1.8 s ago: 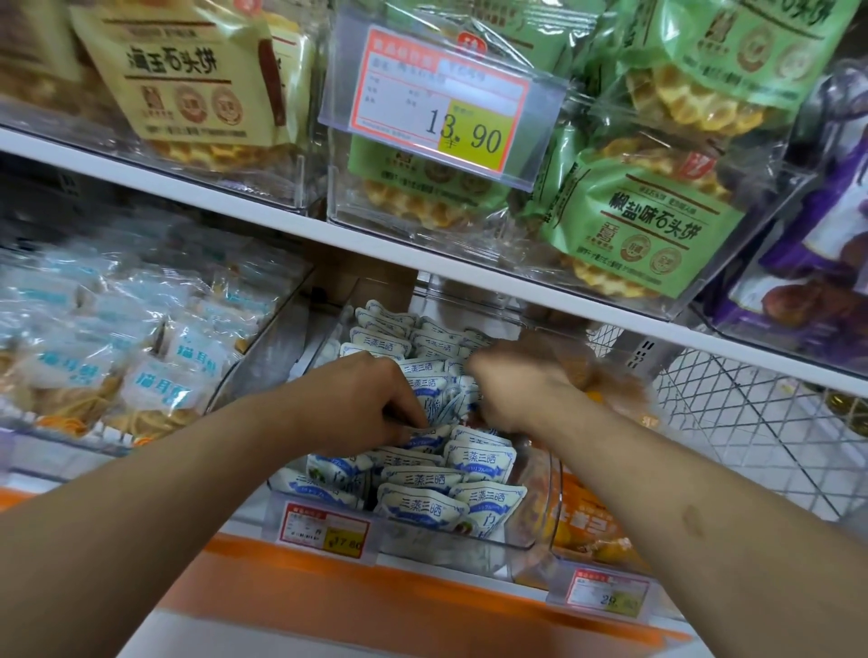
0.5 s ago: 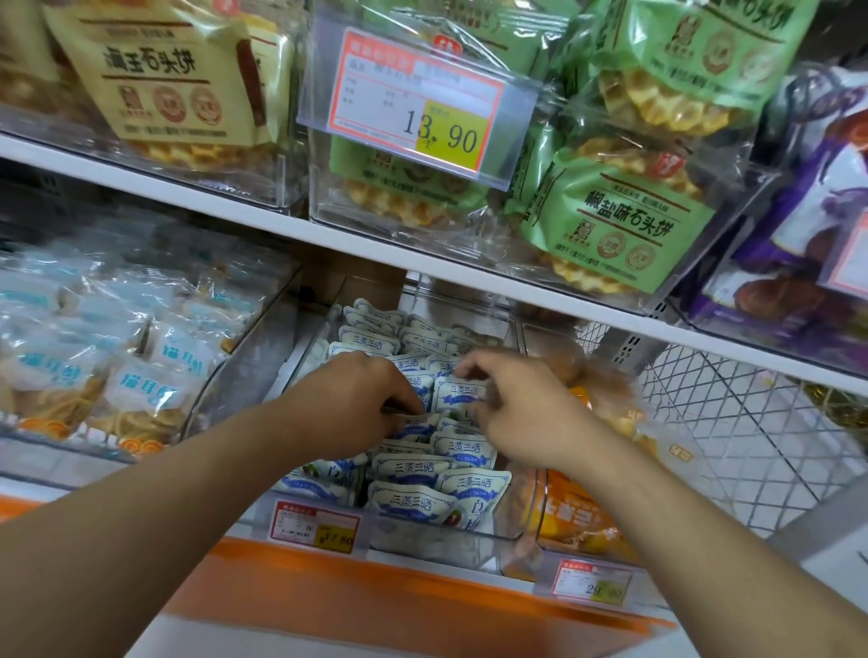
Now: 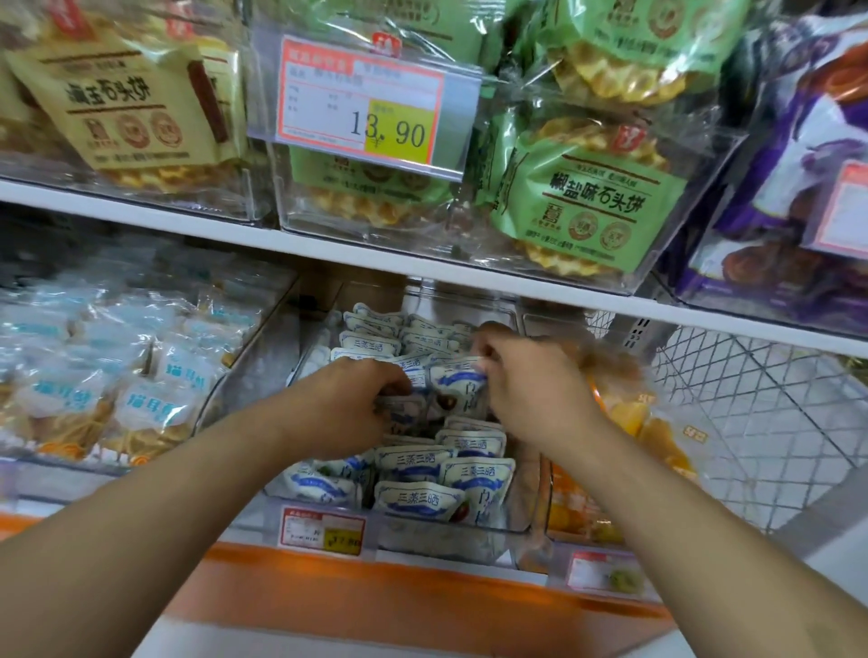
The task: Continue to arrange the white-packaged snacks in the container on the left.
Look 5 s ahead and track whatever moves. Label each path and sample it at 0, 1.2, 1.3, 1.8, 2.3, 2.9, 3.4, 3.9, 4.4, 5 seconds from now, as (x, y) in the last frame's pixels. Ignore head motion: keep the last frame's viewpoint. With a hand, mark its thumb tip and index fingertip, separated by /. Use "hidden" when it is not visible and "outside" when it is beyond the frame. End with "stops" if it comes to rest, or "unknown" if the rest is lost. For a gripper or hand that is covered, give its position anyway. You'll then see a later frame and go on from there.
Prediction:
white and blue plum snack packet: (414, 465) (414, 465) (414, 465) (414, 465) (388, 459) (405, 441) (407, 450) (406, 454) (417, 454) (417, 454)
left hand: (386, 414)/(416, 391) (349, 371)/(375, 339) (318, 386)/(334, 324) (306, 413)/(309, 334) stops
right hand: (486, 364)/(481, 362) (467, 463)/(467, 454) (454, 437)/(448, 423) (410, 412)/(407, 396) (389, 453)/(401, 430) (410, 433)/(423, 410) (402, 472)/(400, 404) (427, 430)/(413, 388) (414, 381)/(414, 337) (413, 382)/(417, 363)

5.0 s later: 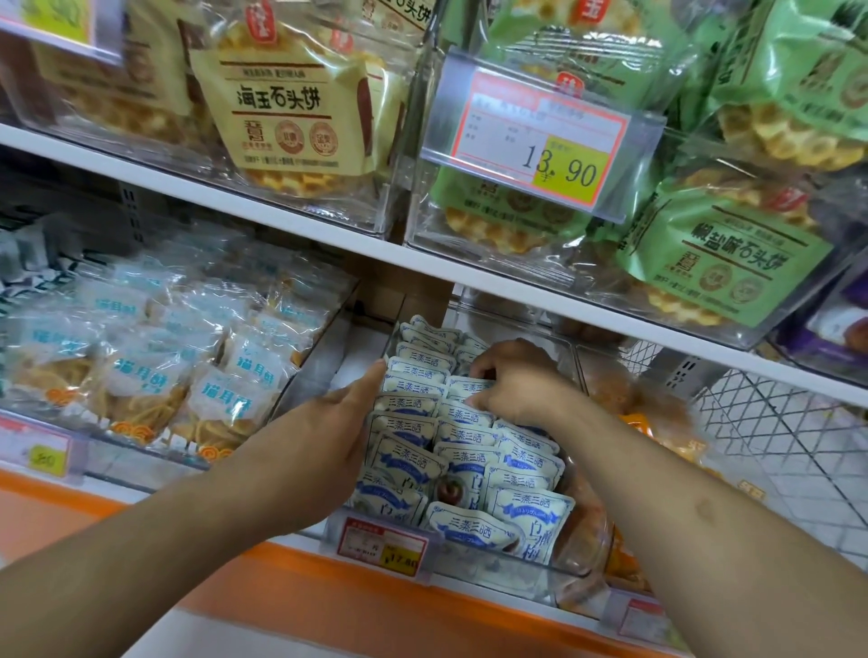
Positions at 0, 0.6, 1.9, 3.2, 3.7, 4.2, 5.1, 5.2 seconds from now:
orange dried mango packet: hidden hidden hidden hidden (660, 498) (660, 498) (672, 509) (674, 510)
left hand: (370, 420)/(385, 341) (368, 422)/(382, 340) (375, 419)/(390, 337) (468, 524)/(455, 441) (395, 461)/(396, 372) (423, 477)/(433, 434) (495, 467)/(494, 415) (548, 485)/(543, 426)
right hand: (465, 401)/(469, 381) (485, 385)/(478, 376) (521, 423)/(523, 392) (505, 502)/(525, 462) (405, 496)/(427, 436) (482, 489)/(470, 416) (538, 466)/(542, 419) (586, 453)/(582, 418)

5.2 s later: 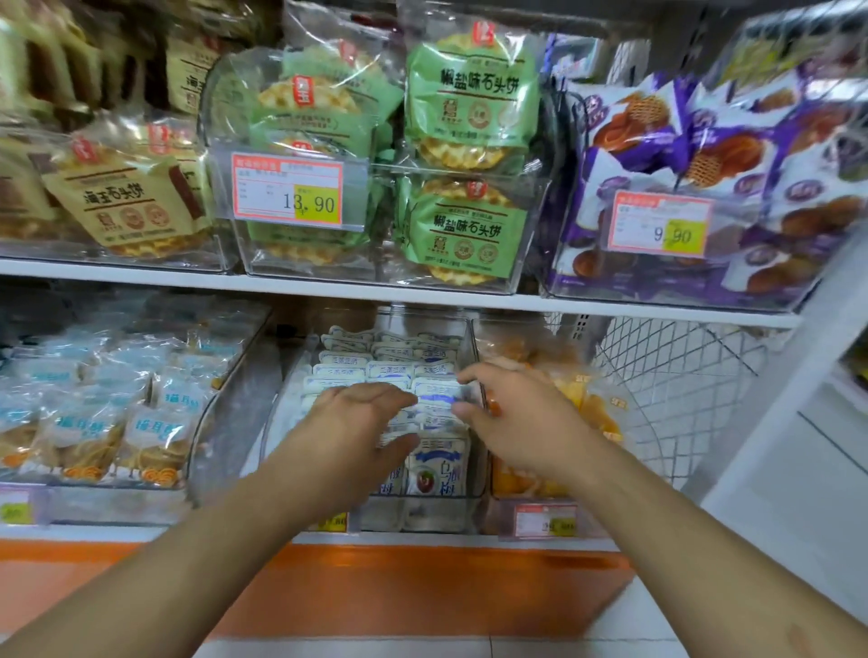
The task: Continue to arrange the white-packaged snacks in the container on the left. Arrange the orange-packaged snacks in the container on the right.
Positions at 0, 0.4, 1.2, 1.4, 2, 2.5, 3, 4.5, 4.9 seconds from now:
orange dried mango packet: (525, 428) (531, 431) (579, 398) (566, 389) (513, 411) (544, 411) (540, 426) (492, 421) (524, 400)
orange dried mango packet: hidden hidden (614, 471) (614, 471) (616, 442) (603, 465) (622, 441) (572, 428) (583, 427)
left hand: (421, 432)/(419, 389) (511, 449)/(516, 390) (555, 416)/(543, 406) (534, 394)/(534, 383) (494, 387)/(497, 384) (568, 426)/(554, 403) (540, 420)/(539, 394) (492, 393)/(495, 361) (563, 402)/(554, 392)
right hand: (453, 401)/(456, 376) (570, 456)/(555, 436) (624, 398)/(630, 393) (602, 445)/(602, 428) (624, 395)/(627, 405) (587, 415)/(592, 401) (634, 447)/(638, 424) (603, 408)/(607, 407) (623, 396)/(619, 396)

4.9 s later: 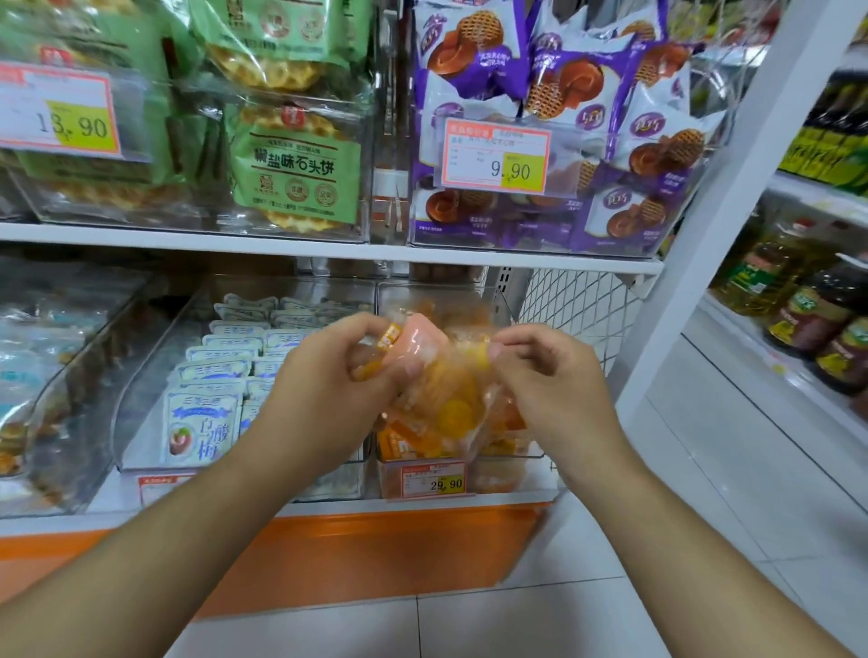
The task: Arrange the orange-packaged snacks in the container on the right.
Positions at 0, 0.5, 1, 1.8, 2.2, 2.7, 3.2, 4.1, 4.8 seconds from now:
orange dried mango packet: (380, 355) (412, 369) (403, 407) (410, 419) (435, 435) (442, 440) (429, 442) (429, 442) hidden
orange dried mango packet: (441, 380) (478, 388) (508, 406) (504, 430) (504, 436) (495, 444) stops
orange dried mango packet: hidden hidden hidden hidden hidden hidden (491, 411) (480, 377) (418, 427)
left hand: (420, 356)/(412, 346) (409, 369)/(415, 350) (401, 386)/(412, 358) (402, 384)/(423, 362) (424, 424)/(438, 413) (437, 434)/(426, 444) (451, 399)/(452, 403) (384, 364)/(403, 350) (377, 398)/(393, 361)
right hand: (493, 349)/(489, 349) (517, 365)/(503, 367) (526, 389)/(518, 366) (521, 419)/(504, 410) (514, 420)/(499, 408) (496, 441)/(482, 435) (526, 403)/(512, 407) (518, 370)/(520, 350) (434, 421)/(419, 400)

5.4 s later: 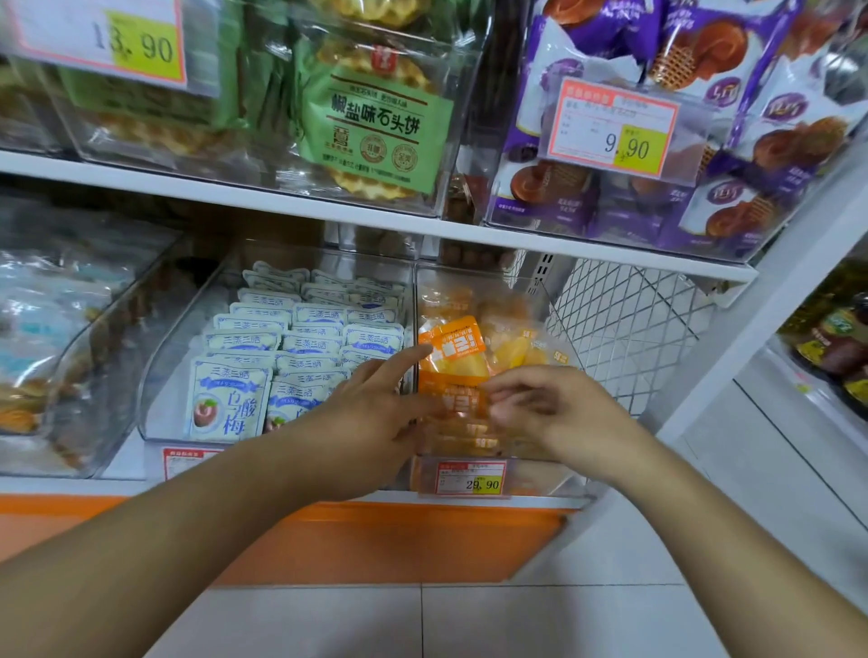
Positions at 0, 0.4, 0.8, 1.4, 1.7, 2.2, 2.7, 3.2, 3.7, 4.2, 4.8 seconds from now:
orange dried mango packet: (468, 400) (457, 394) (504, 349) (475, 404) (481, 428) (483, 432) (483, 432) (483, 432) (483, 432) hidden hidden
orange dried mango packet: hidden hidden hidden hidden hidden hidden (485, 407) (507, 360) (495, 349) (481, 405) (484, 428)
left hand: (432, 427)/(456, 407) (437, 433)/(459, 428) (450, 397)/(437, 352) (441, 378)/(457, 377) (459, 443)/(460, 408) (460, 459)/(463, 429) (470, 452)/(471, 436) (463, 392)/(458, 327) (477, 358)/(486, 345) (466, 396)/(485, 363) (474, 411)/(478, 414)
right hand: (486, 414)/(480, 389) (456, 401)/(453, 390) (548, 353)/(552, 340) (543, 363)/(544, 353) (527, 379)/(524, 373) (509, 392)/(492, 386) (474, 411)/(473, 410) (553, 329)/(551, 341) (551, 354)/(547, 349) (489, 414)/(482, 401) (555, 388)/(529, 376)

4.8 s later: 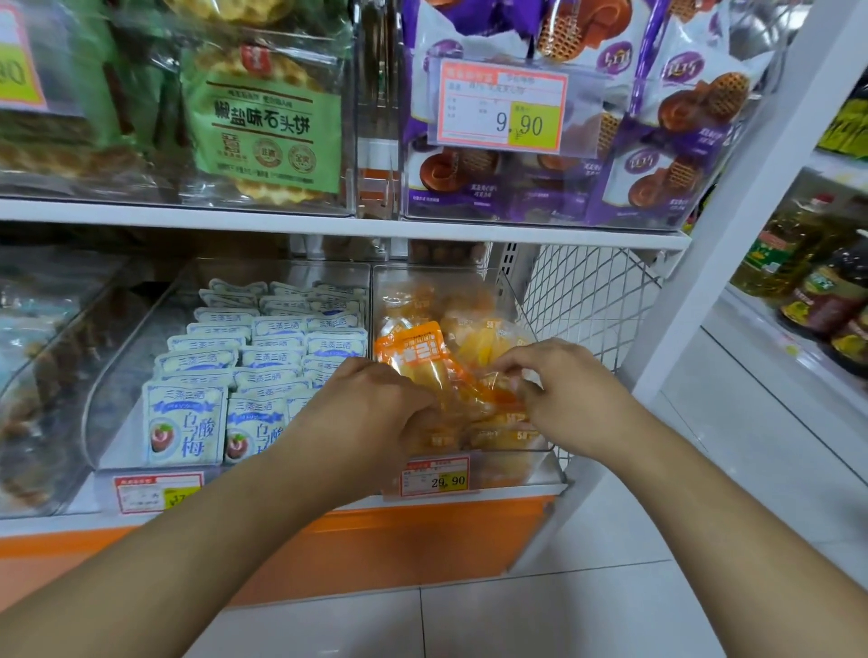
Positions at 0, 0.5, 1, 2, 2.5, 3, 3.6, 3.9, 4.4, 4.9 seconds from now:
orange dried mango packet: (418, 360) (418, 360) (440, 340) (428, 384) (394, 407) (398, 421) (416, 415) stops
orange dried mango packet: hidden hidden hidden (403, 342) (403, 342) (403, 342) (405, 352) (407, 353) (448, 335) (375, 331)
orange dried mango packet: hidden hidden hidden hidden (479, 346) (479, 346) hidden hidden hidden (513, 359)
left hand: (427, 408)/(436, 410) (435, 428)/(450, 415) (428, 432)/(450, 402) (400, 387)/(416, 379) (378, 370)/(401, 341) (389, 409)/(402, 364) (398, 422)/(408, 403) (398, 419)/(413, 401) (399, 361)/(372, 308) (365, 344)/(365, 336)
right hand: (513, 376)/(488, 367) (446, 362)/(438, 319) (461, 341)/(456, 330) (453, 383)/(451, 352) (425, 397)/(404, 364) (402, 402)/(395, 367) (426, 381)/(433, 352) (443, 368)/(443, 374) (474, 333)/(469, 334) (533, 309)/(523, 314)

